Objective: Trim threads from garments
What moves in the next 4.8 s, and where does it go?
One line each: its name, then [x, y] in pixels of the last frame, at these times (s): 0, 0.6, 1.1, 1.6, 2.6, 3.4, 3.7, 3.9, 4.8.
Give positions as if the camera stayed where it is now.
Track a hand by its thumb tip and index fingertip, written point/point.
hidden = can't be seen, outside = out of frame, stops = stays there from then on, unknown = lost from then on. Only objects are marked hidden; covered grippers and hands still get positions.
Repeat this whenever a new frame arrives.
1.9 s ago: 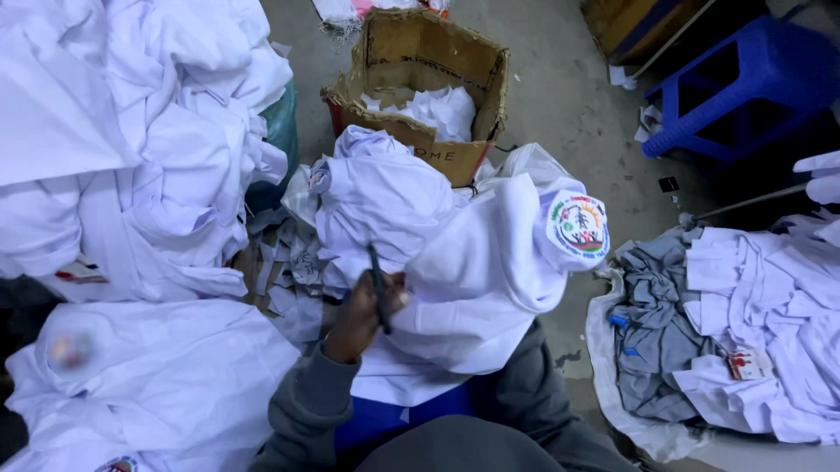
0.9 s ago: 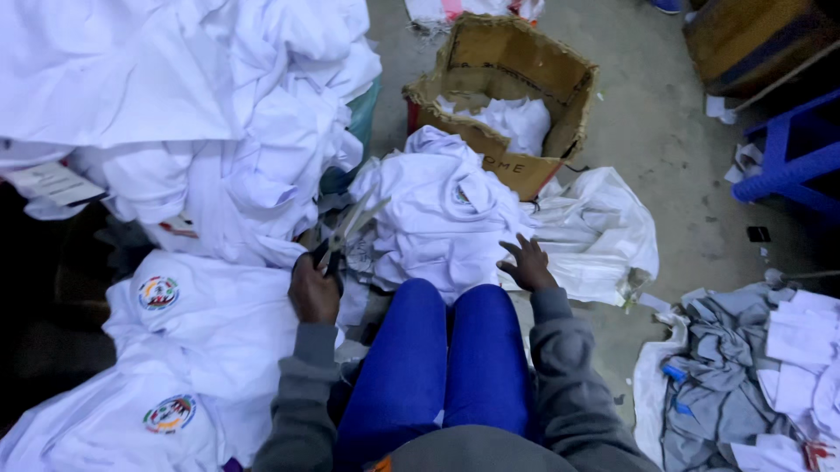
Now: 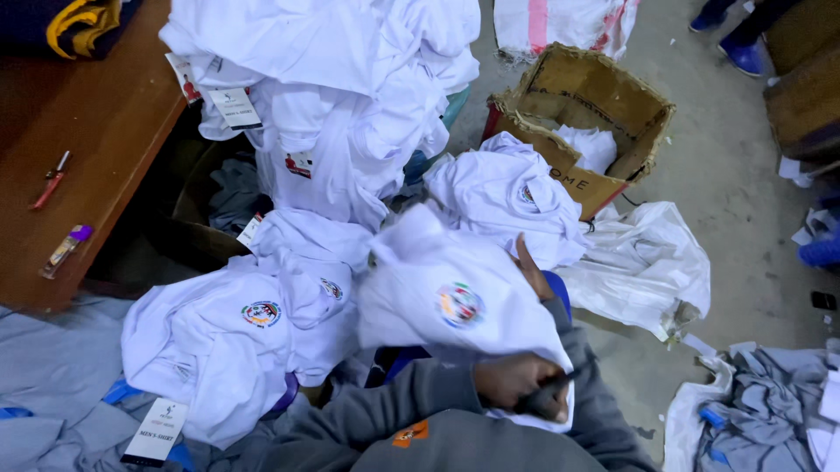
black-handled scissors: [558, 383] [517, 227] [465, 139] [631, 307] [450, 210] [500, 266] [519, 246] [535, 244] [528, 246]
white polo shirt with logo: [453, 299] [592, 315] [579, 253] [559, 291] [563, 302] [590, 295] [594, 291] [606, 298] [589, 296]
left hand: [561, 415]/[555, 406] [539, 259]/[533, 265] [528, 232]/[529, 211] [625, 360]/[618, 328] [459, 242]/[447, 240] [527, 274]/[511, 272] [562, 299]/[550, 296] [553, 300]/[555, 289] [553, 287]/[531, 266]
right hand: [526, 241]/[485, 249] [584, 293]/[579, 282] [524, 329]/[517, 313] [573, 327]/[563, 333] [618, 305]/[600, 313] [609, 317]/[606, 323] [596, 325]/[621, 318] [598, 327]/[626, 305] [580, 315]/[583, 319]

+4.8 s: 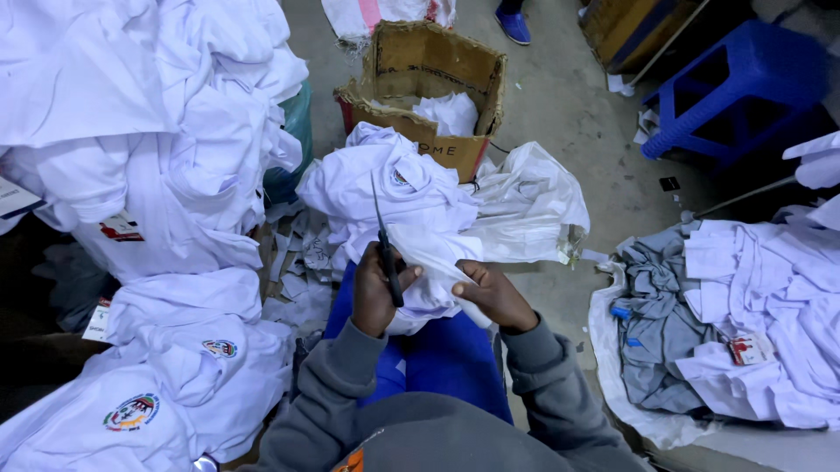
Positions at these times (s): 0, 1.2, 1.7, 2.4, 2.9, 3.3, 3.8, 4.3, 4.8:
black-handled scissors: [383, 239] [351, 224] [383, 384] [384, 345] [383, 336] [371, 353] [359, 365] [377, 360] [384, 353]
white polo shirt with logo: [427, 275] [416, 278] [402, 268] [397, 269] [395, 272] [395, 276] [405, 277] [397, 274] [397, 276]
white embroidery backing scrap: [446, 269] [441, 249] [428, 254] [420, 266] [415, 275] [433, 278] [451, 278] [440, 288] [438, 302]
left hand: [419, 269]/[394, 256] [378, 258]/[363, 259] [368, 431]/[363, 436] [381, 389]/[373, 389] [386, 391]/[379, 392] [347, 400]/[342, 393] [329, 402]/[325, 390] [357, 416]/[358, 412] [355, 406]/[353, 409]
right hand: [447, 288]/[454, 289] [454, 265]/[436, 263] [430, 265]/[416, 259] [405, 305]/[392, 294] [392, 323]/[378, 318] [424, 304]/[412, 291] [449, 302]/[424, 287] [415, 317]/[422, 266] [414, 331]/[417, 296]

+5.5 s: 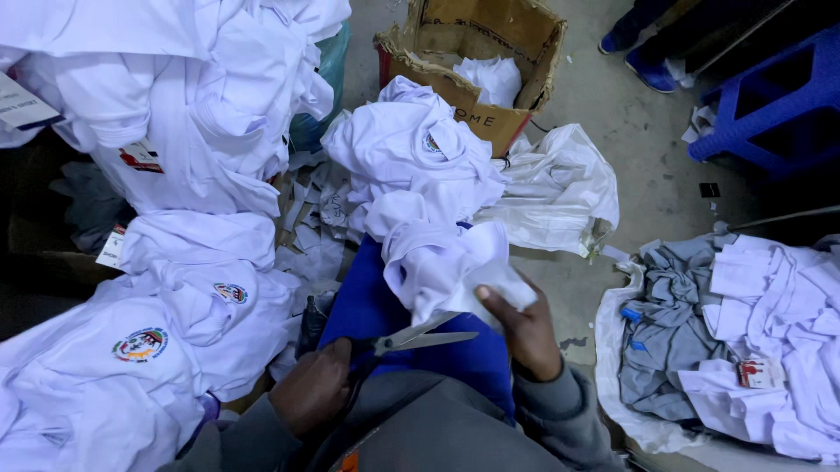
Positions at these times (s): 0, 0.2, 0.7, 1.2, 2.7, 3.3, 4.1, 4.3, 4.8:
black-handled scissors: [386, 344] [409, 347] [420, 333] [419, 328] [413, 334] [421, 328] [422, 330] [424, 330] [407, 322]
white embroidery backing scrap: [488, 282] [507, 281] [495, 307] [493, 313] [512, 301] [510, 304] [492, 309] [493, 309] [495, 317]
left hand: [341, 378]/[348, 366] [380, 391]/[385, 381] [389, 381]/[389, 373] [386, 374]/[385, 366] [375, 375]/[379, 367] [385, 382]/[388, 361] [386, 381]/[393, 369] [390, 379]/[390, 377] [361, 346]/[355, 325]
right hand: [477, 291]/[482, 292] [498, 289]/[496, 249] [483, 310]/[474, 284] [480, 326]/[473, 293] [489, 301]/[482, 302] [486, 303]/[477, 296] [465, 317]/[467, 296] [466, 314]/[463, 300] [511, 280]/[460, 281]

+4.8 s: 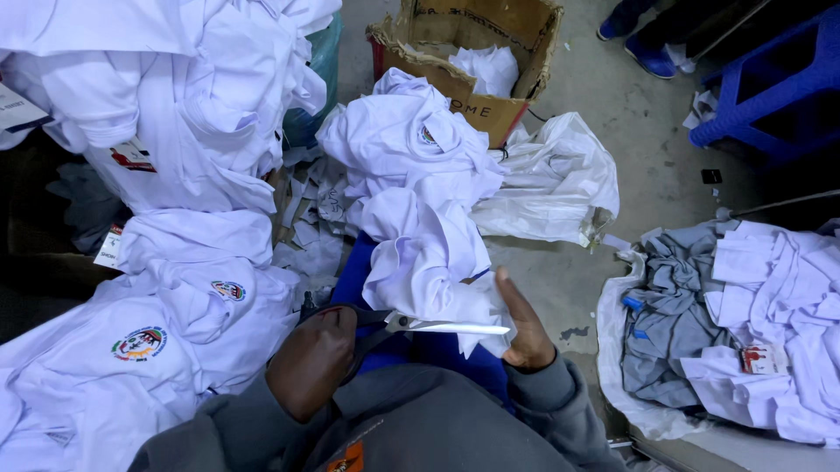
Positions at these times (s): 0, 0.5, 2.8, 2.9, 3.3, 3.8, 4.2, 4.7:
black-handled scissors: [398, 321] [396, 338] hidden [329, 225] [259, 159] [204, 163] [460, 291] [399, 245]
white polo shirt with logo: [423, 256] [445, 245] [407, 205] [407, 205] [462, 216] [425, 280] [425, 280] hidden
white polo shirt with logo: [98, 387] [98, 387] [98, 387] [98, 387] [98, 387] [151, 235] [330, 258] [385, 302]
white embroidery backing scrap: [483, 315] [518, 305] outside outside hidden hidden hidden hidden
left hand: [352, 346]/[346, 325] [355, 383]/[359, 368] unknown
right hand: [499, 277]/[448, 279] [492, 292]/[487, 287] outside/[506, 28] outside/[490, 7] [423, 262]/[426, 215] [491, 257]/[482, 247] [464, 266]/[448, 279] [457, 304]/[458, 270]

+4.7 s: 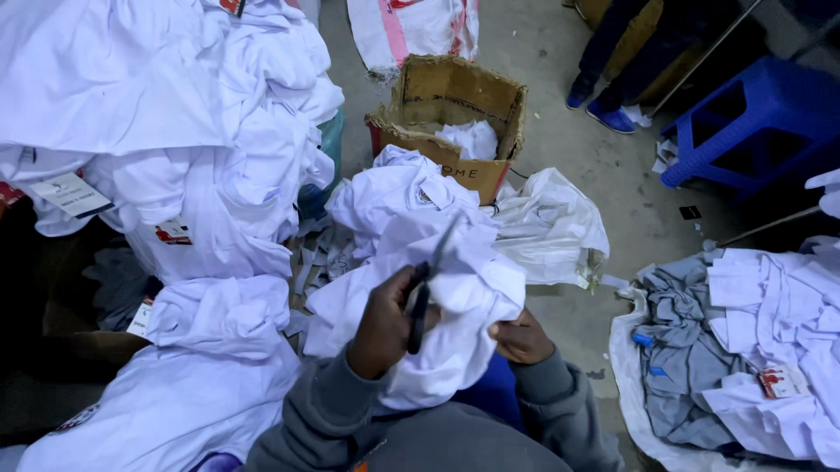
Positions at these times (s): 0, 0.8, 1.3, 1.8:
black-handled scissors: [428, 269] [406, 263] [367, 219] [422, 226]
white polo shirt with logo: [427, 308] [450, 276] [436, 297] [414, 283]
left hand: [443, 310]/[427, 290] [446, 290]/[428, 283] [431, 264]/[409, 262] [460, 264]/[442, 267]
right hand: [482, 327]/[478, 295] [476, 277]/[476, 258] [488, 260]/[487, 250] [432, 322]/[462, 259]

